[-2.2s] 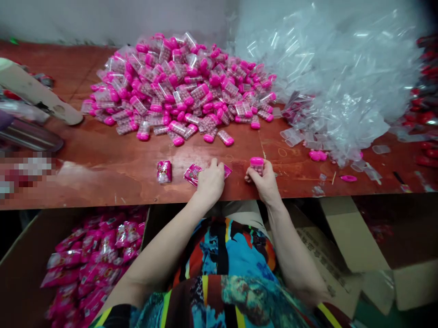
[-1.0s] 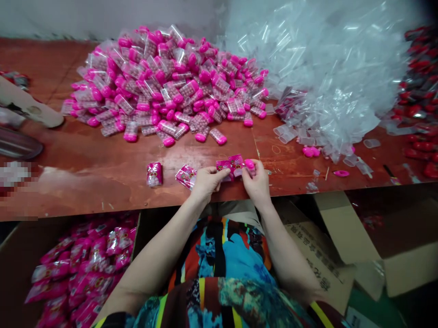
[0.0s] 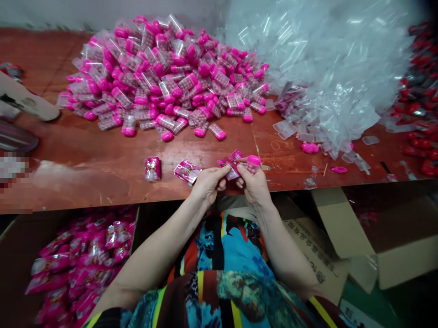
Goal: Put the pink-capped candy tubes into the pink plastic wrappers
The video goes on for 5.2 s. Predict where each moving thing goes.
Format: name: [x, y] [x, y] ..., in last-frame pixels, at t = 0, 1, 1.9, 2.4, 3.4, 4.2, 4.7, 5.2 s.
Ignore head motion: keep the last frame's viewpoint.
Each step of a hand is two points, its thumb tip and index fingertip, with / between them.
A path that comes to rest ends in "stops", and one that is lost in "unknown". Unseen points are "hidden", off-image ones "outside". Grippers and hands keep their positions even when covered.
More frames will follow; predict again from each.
pink-capped candy tube: [253, 165] [238, 179] [232, 178] [231, 176] [131, 171] [113, 172] stops
pink printed wrapper: [229, 168] [231, 169] [224, 164] [228, 165] [131, 171] [113, 172] stops
pink-capped candy tube: [217, 131] [217, 131] [217, 131] [217, 131] [217, 131] [216, 133] [256, 144] [261, 154]
pink printed wrapper: [235, 158] [235, 158] [235, 158] [235, 158] [235, 158] [231, 161] [225, 154] [236, 156]
left hand: [230, 166]/[226, 176] [227, 159]/[224, 177] [235, 169]/[230, 182] [237, 171]/[232, 184] [144, 168]/[130, 161] [238, 167]/[244, 171] [226, 163]/[231, 158] unknown
right hand: [236, 165]/[240, 161] [237, 177]/[237, 169] [230, 185]/[234, 168] [231, 186]/[234, 166] [220, 166]/[213, 164] [221, 131]/[209, 128] [241, 145]/[245, 148] [243, 155]/[248, 155]

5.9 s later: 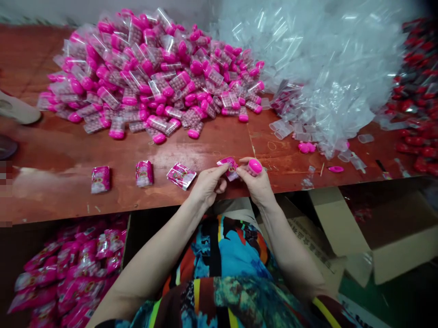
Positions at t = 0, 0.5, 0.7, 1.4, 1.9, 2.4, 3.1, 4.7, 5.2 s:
pink-capped candy tube: [254, 169] [250, 176] [245, 179] [245, 182] [245, 183] [243, 188] [241, 187] [167, 160] [118, 171]
pink printed wrapper: [229, 167] [229, 168] [230, 169] [231, 170] [230, 170] [229, 170] [233, 169] [168, 159] [119, 171]
left hand: [233, 164]/[228, 176] [226, 159]/[224, 172] [226, 160]/[226, 175] [229, 159]/[227, 176] [230, 162]/[230, 176] [227, 159]/[224, 176] [237, 167]/[235, 186] [176, 165]/[178, 178] [155, 176]/[143, 167]
right hand: [235, 168]/[240, 163] [246, 174]/[245, 175] [240, 177]/[241, 168] [240, 179]/[242, 168] [241, 179]/[239, 168] [240, 185]/[240, 172] [237, 185]/[238, 170] [213, 181]/[213, 166] [183, 187]/[180, 176]

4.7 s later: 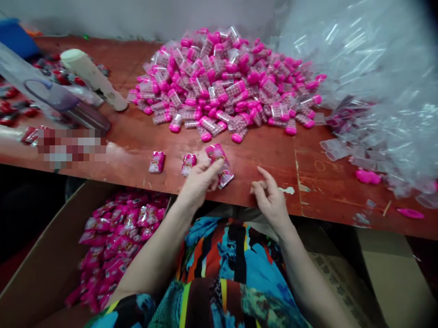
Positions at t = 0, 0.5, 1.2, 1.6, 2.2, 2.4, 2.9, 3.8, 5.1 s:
pink-capped candy tube: [217, 155] [171, 157] stops
pink printed wrapper: [217, 155] [171, 157] stops
stack of pink wrappers: [224, 177] [218, 176] [240, 166] [250, 159] [245, 165] [239, 152] stops
pink-capped candy tube: [239, 135] [239, 135] [239, 135] [239, 135] [239, 135] [239, 135] [244, 141] [259, 157] [260, 169]
pink printed wrapper: hidden hidden hidden hidden [236, 154] [239, 149] [230, 139] [243, 145] [252, 148]
left hand: [226, 161]/[222, 173] [198, 168]/[190, 157] [241, 175]/[245, 173] [247, 167]/[245, 159] [244, 154]/[233, 167] [245, 150]/[236, 163] [232, 138]/[227, 149] [241, 147]/[241, 151] [262, 156]/[256, 168]
right hand: [252, 184]/[253, 170] [219, 183]/[218, 172] [250, 181]/[247, 169] [258, 165]/[262, 155] [256, 164]/[254, 159] [250, 157]/[252, 149] [244, 140]/[237, 136] [259, 155]/[262, 146] [260, 167]/[261, 157]

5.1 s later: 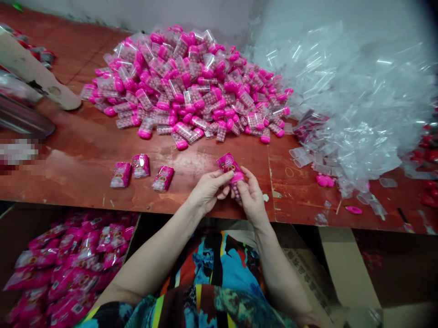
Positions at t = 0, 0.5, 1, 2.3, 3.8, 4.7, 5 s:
stack of pink wrappers: [213, 178] [213, 178] [213, 178] [213, 178] [222, 180] [236, 173] [236, 173]
pink-capped candy tube: [237, 183] [238, 181] [234, 182] [233, 185] [178, 170] stops
pink printed wrapper: [228, 165] [224, 165] [227, 164] [226, 171] [178, 170] stops
left hand: [238, 171]/[234, 182] [239, 172]/[232, 181] [238, 173]/[233, 186] [238, 175]/[233, 188] [223, 179]/[222, 179] [238, 170]/[234, 178] [245, 165]/[233, 178]
right hand: [237, 180]/[238, 169] [245, 180]/[238, 171] [239, 183]/[236, 172] [238, 190]/[242, 174] [235, 181]/[230, 175] [239, 174]/[239, 171] [243, 166]/[243, 164]

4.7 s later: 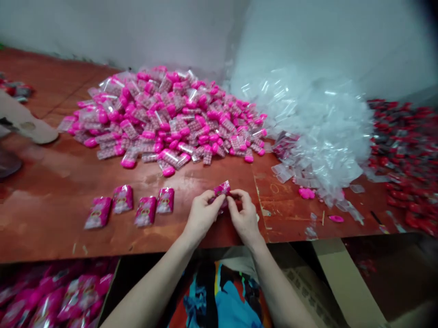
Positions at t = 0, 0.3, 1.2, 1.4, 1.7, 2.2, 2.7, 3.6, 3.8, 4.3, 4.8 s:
pink-capped candy tube: [248, 155] [248, 155] [243, 166] [243, 172] [248, 189] [241, 200] [238, 206] [231, 203] [229, 204] stops
pink printed wrapper: [221, 190] [225, 188] [229, 177] [227, 181] [224, 181] [228, 184] [226, 189] [222, 186] [222, 188] [225, 189] [223, 193]
left hand: [228, 194]/[225, 202] [234, 189]/[223, 202] [234, 175]/[227, 183] [230, 178]/[224, 185] [229, 179]/[223, 184] [233, 184]/[230, 195] [240, 194]/[234, 209] [239, 197]/[232, 209] [237, 200]/[231, 211] [236, 197]/[232, 213] [235, 201]/[234, 219]
right hand: [230, 198]/[230, 194] [232, 189]/[232, 187] [243, 169]/[244, 166] [241, 175]/[239, 172] [249, 188]/[242, 192] [245, 201]/[240, 192] [233, 212]/[239, 191] [235, 211]/[235, 192] [232, 214]/[235, 192] [231, 216]/[236, 194] [232, 219]/[235, 196]

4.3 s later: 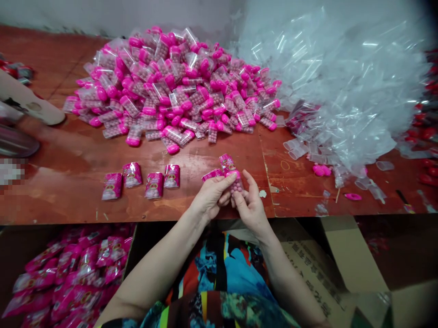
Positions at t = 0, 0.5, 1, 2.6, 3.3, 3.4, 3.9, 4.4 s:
stack of pink wrappers: [211, 175] [211, 175] [211, 175] hidden [210, 165] stops
pink-capped candy tube: [235, 183] [233, 183] [229, 183] [179, 167] stops
pink printed wrapper: [228, 166] [226, 170] [229, 181] [179, 167] stops
pink printed wrapper: hidden hidden hidden [239, 169] [237, 161] [240, 156] [240, 147] [238, 142]
pink-capped candy tube: [268, 123] [268, 123] [268, 123] [268, 123] [268, 123] [268, 123] [265, 117] [264, 142]
left hand: [240, 173]/[235, 189] [238, 176]/[236, 194] [238, 188]/[231, 207] unknown
right hand: [234, 191]/[240, 171] [235, 194]/[239, 173] [230, 192]/[231, 172] [244, 174]/[246, 161] [244, 162]/[243, 153] [246, 157]/[242, 150] [264, 115]/[262, 119] [265, 146]/[263, 138]

